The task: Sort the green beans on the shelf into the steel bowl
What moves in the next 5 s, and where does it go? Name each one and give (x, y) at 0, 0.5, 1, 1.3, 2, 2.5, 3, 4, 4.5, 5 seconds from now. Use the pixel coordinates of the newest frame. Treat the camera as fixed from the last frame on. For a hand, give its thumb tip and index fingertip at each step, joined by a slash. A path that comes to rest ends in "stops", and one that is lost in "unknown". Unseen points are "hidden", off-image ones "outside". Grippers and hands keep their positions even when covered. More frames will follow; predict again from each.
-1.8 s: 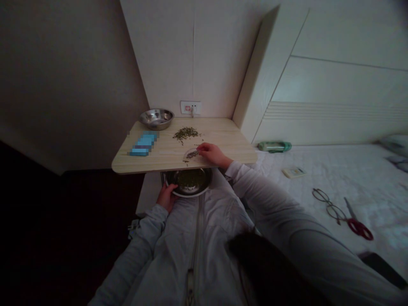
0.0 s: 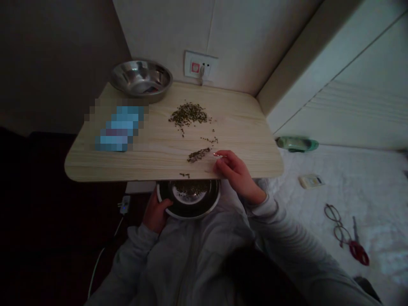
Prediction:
clear plastic protractor: (205, 157) (205, 170) (204, 170) (202, 172) (199, 171) (195, 170) (188, 187) (221, 161) (224, 158) (228, 151)
steel bowl with green beans: (189, 194) (188, 200) (190, 202) (191, 203) (183, 205) (183, 207) (180, 207) (189, 207) (190, 206) (194, 208)
left hand: (173, 202)/(170, 188) (172, 201)/(165, 189) (170, 197)/(163, 184) (171, 199)/(164, 188) (163, 204)/(163, 196) (163, 206)/(161, 194) (163, 204)/(161, 193) (170, 198)/(168, 191) stops
right hand: (218, 162)/(213, 157) (221, 172)/(215, 162) (219, 173)/(211, 162) (218, 174)/(209, 164) (215, 175)/(208, 166) (210, 174)/(203, 164) (204, 194)/(198, 185) (231, 170)/(231, 161) (233, 166)/(234, 158) (239, 156)/(239, 150)

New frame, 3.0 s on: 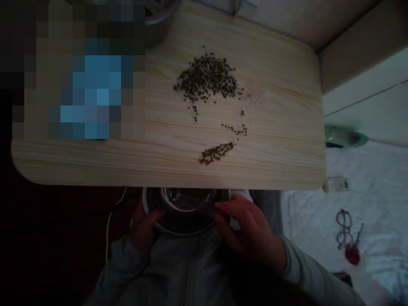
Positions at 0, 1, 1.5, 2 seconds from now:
clear plastic protractor: (199, 204) (247, 166) (251, 160) (258, 148)
steel bowl with green beans: (184, 208) (194, 207) (196, 207) (199, 206)
left hand: (164, 206)/(162, 188) (172, 196)/(170, 184) (173, 194)/(173, 187) (175, 194)/(173, 182)
right hand: (219, 215)/(214, 207) (259, 180)/(263, 170) (262, 174)/(266, 163) (273, 159)/(275, 149)

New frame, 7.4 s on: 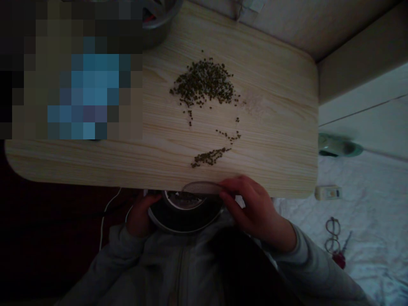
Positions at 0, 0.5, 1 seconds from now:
clear plastic protractor: (203, 188) (220, 172) (212, 172)
right hand: (223, 197)/(220, 190) (236, 183)/(236, 173) (230, 183)/(228, 173)

